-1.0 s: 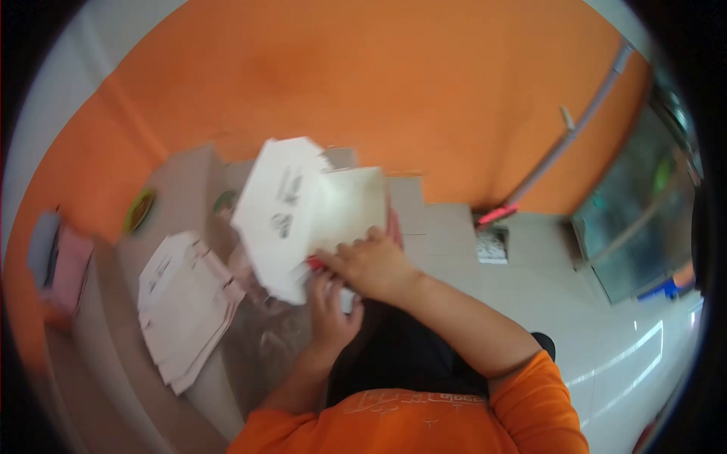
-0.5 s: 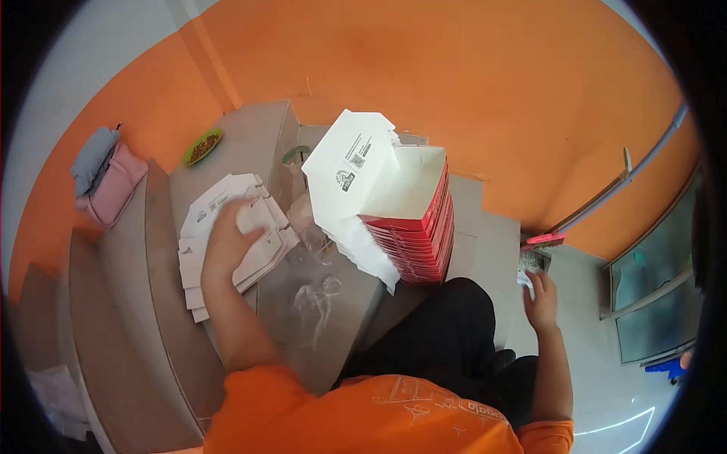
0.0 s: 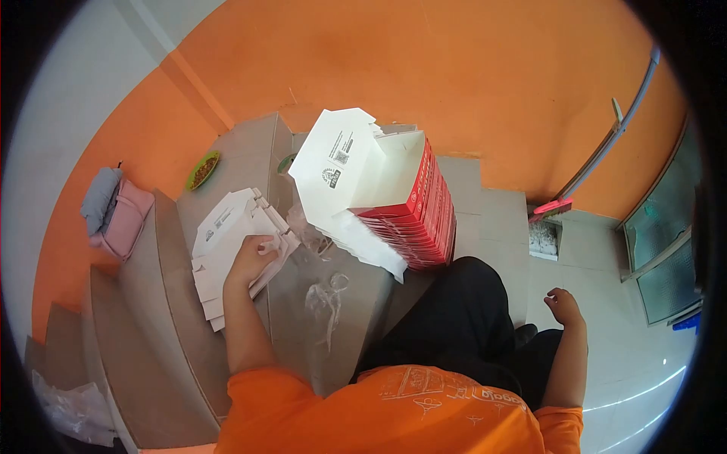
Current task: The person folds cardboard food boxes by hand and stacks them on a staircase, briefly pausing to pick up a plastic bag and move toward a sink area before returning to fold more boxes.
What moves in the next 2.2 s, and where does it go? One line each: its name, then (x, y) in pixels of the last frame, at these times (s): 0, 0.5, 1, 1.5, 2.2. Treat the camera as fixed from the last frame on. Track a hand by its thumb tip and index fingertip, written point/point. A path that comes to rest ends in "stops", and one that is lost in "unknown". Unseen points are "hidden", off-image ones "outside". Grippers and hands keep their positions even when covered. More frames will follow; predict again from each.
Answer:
flat red and white cardboard box blank: (234, 241) (128, 207) (524, 225) (621, 378) (599, 343)
left hand: (277, 256)/(270, 240) (102, 250)/(95, 247) (524, 321)/(531, 234) (597, 330)/(606, 320) (562, 341)/(578, 324)
right hand: (547, 300)/(551, 295) (542, 295)/(548, 283) (570, 337)/(581, 334) (591, 418)/(601, 410) (581, 416)/(595, 413)

